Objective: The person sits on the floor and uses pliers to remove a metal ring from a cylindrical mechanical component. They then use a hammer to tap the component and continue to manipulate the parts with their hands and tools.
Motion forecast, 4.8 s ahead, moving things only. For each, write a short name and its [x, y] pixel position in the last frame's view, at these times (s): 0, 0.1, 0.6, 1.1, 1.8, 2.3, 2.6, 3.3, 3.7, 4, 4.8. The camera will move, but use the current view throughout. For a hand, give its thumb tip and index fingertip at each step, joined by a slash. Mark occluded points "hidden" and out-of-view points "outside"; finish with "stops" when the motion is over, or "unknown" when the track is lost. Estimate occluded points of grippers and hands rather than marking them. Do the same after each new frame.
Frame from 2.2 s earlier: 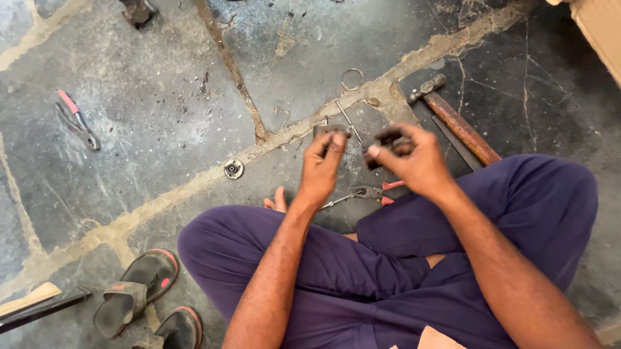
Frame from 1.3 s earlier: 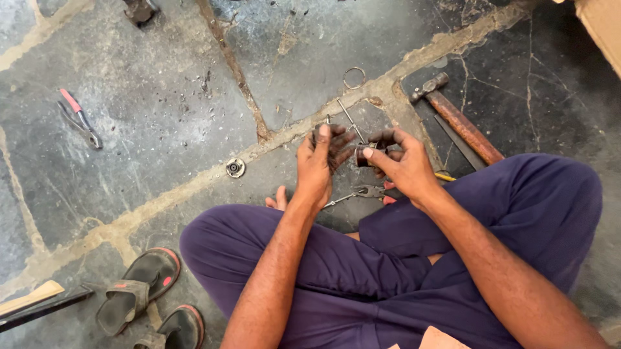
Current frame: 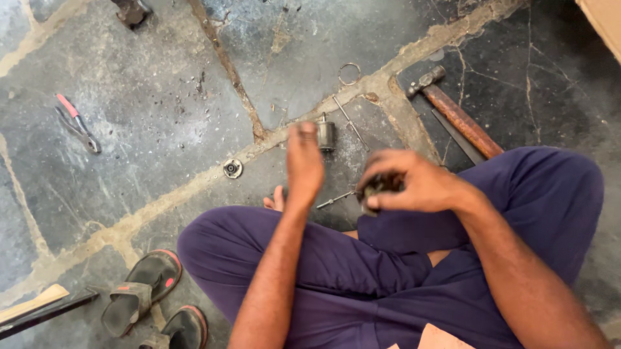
small spool wound with dark copper wire: [376, 190] [384, 163] [375, 145] [369, 149] [409, 118] [379, 160] [402, 148] [370, 174] [380, 173] stops
bundle of thin dark wire: [302, 134] [346, 144] [314, 138] [310, 143] [351, 156] [305, 147] [348, 155] [347, 146] [381, 146] [370, 154] [368, 149]
left hand: [309, 125]/[314, 130] [353, 143]/[349, 140] [290, 126]/[314, 131] [298, 124]/[303, 129] [374, 154]/[364, 160] [286, 126]/[301, 142] [332, 132]/[349, 149] [345, 138]/[330, 115] [375, 156]/[378, 141] [376, 162]/[379, 155] [376, 153]/[380, 152]
right hand: [372, 204]/[362, 188] [381, 172]/[373, 152] [368, 155]/[372, 131] [377, 150]/[369, 135] [414, 117]/[413, 99] [365, 172]/[370, 154] [387, 159]/[397, 137] [366, 180]/[360, 164] [394, 143]/[392, 130] [380, 170]/[369, 142] [384, 163]/[374, 140]

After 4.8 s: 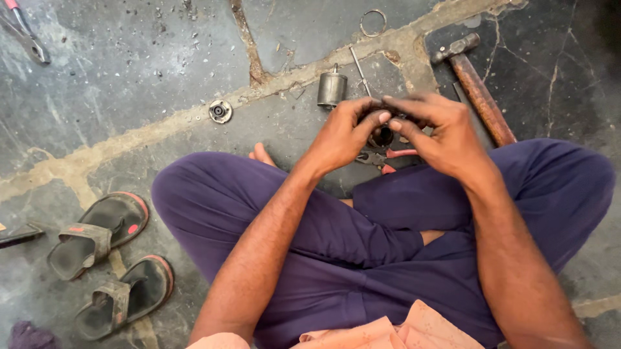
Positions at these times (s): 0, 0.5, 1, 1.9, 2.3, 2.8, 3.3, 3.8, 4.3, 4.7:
bundle of thin dark wire: [378, 108] [376, 109] [387, 130] [418, 120] [429, 118] [421, 106] [432, 111] [420, 106] [432, 120] [426, 99]
left hand: [386, 114]/[388, 113] [382, 115]/[383, 126] [398, 133]/[397, 123] [421, 139]/[430, 124] [418, 139]/[434, 121] [424, 123]/[433, 111] [428, 129]/[443, 119] [421, 122]/[431, 114] [416, 138]/[436, 124] [399, 110]/[420, 97]
right hand: [396, 127]/[390, 97] [393, 132]/[382, 97] [439, 92]/[438, 81] [434, 171]/[429, 157] [514, 109]/[497, 123] [442, 175]/[434, 164] [482, 128]/[482, 125] [441, 153]/[446, 144] [465, 109]/[469, 98] [446, 111]/[445, 97]

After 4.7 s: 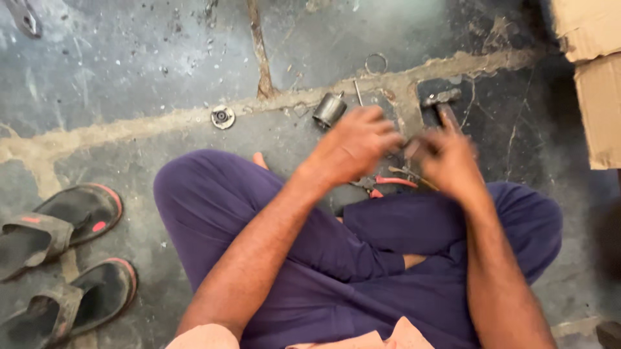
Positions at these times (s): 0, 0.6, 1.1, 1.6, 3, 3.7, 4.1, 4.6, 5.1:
bundle of thin dark wire: [398, 142] [389, 156] [374, 138] [381, 157] [384, 141] [396, 152] [402, 157] [384, 169] [367, 162]
left hand: [377, 148]/[394, 139] [385, 164]/[393, 153] [378, 145]/[386, 139] [376, 169]/[385, 160] [384, 153]/[394, 147] [389, 171]/[399, 154] [401, 164]/[399, 156] [385, 175]/[391, 165] [372, 166]/[379, 157]
right hand: [411, 154]/[410, 144] [416, 137]/[417, 132] [396, 178]/[393, 171] [410, 148]/[409, 143] [398, 173]/[400, 164] [433, 141]/[432, 129] [449, 154]/[450, 151] [410, 157]/[414, 150] [387, 196]/[385, 189]

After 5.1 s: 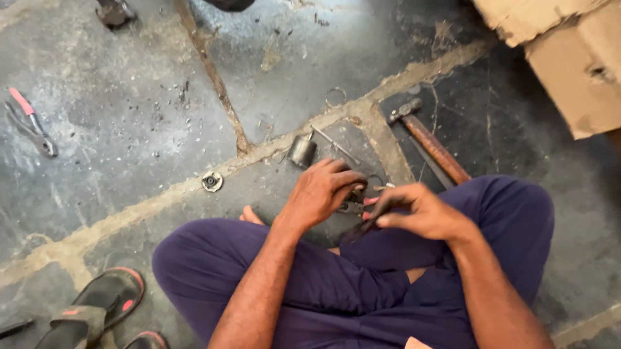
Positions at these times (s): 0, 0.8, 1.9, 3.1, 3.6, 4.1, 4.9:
small spool wound with dark copper wire: [313, 159] [313, 159] [362, 158] [363, 170] [370, 170] [367, 171] [335, 169]
bundle of thin dark wire: [353, 186] [328, 145] [332, 166] [333, 158] [302, 153] [313, 155] [308, 143]
left hand: [358, 190]/[363, 179] [330, 157]/[329, 140] [352, 171]/[338, 170] [345, 175]/[346, 150] [318, 159]/[308, 150] [297, 138]/[318, 151] [310, 139]/[314, 140]
right hand: [382, 215]/[378, 209] [366, 191]/[357, 158] [363, 177]/[362, 158] [373, 163]/[361, 165] [366, 183]/[381, 143] [357, 182]/[365, 148] [340, 189]/[338, 177]

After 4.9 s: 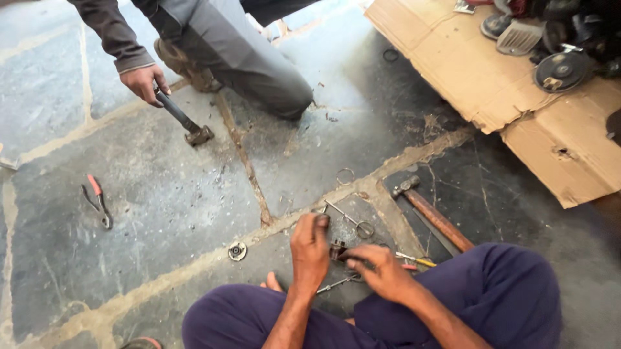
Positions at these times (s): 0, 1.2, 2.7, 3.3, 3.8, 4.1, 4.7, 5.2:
bundle of thin dark wire: [319, 225] [297, 229] [297, 224] [306, 225] [320, 229] [288, 222] [294, 225] [340, 248]
left hand: [320, 221]/[324, 222] [287, 218]/[300, 222] [300, 217]/[304, 224] [317, 223]/[319, 230] [332, 225]/[330, 227] [308, 217]/[300, 219] [288, 215]/[299, 225] [354, 250]/[351, 252]
right hand: [350, 266]/[348, 255] [344, 273]/[337, 263] [343, 272]/[339, 263] [338, 281]/[336, 265] [357, 248]/[356, 239] [349, 259]/[342, 251] [344, 262]/[341, 255] [371, 239]/[368, 232]

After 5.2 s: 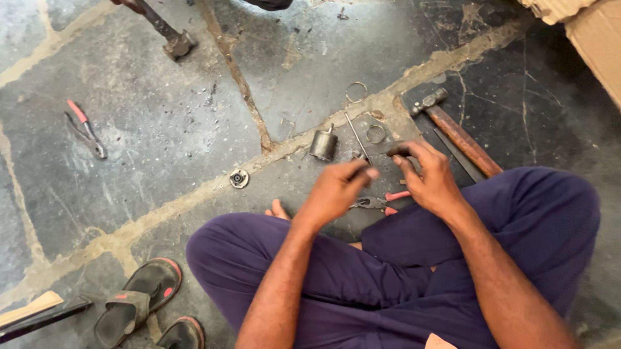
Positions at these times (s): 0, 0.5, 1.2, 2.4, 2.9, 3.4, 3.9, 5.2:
small spool wound with dark copper wire: [359, 160] [359, 160] [359, 160] [359, 160] [359, 160] [359, 160] [359, 160] [357, 197]
bundle of thin dark wire: [359, 172] [318, 147] [332, 157] [298, 150] [367, 181] [366, 181] [298, 151] [295, 157]
left hand: [376, 174]/[371, 176] [331, 142]/[323, 141] [349, 152]/[345, 154] [296, 142]/[307, 150] [389, 182]/[379, 184] [383, 192]/[362, 183] [305, 133]/[315, 146] [302, 140]/[309, 148]
right hand: [396, 160]/[393, 152] [380, 174]/[376, 163] [376, 175]/[373, 164] [366, 188]/[362, 178] [417, 147]/[415, 138] [391, 174]/[389, 162] [371, 206]/[365, 193] [366, 205]/[360, 196]

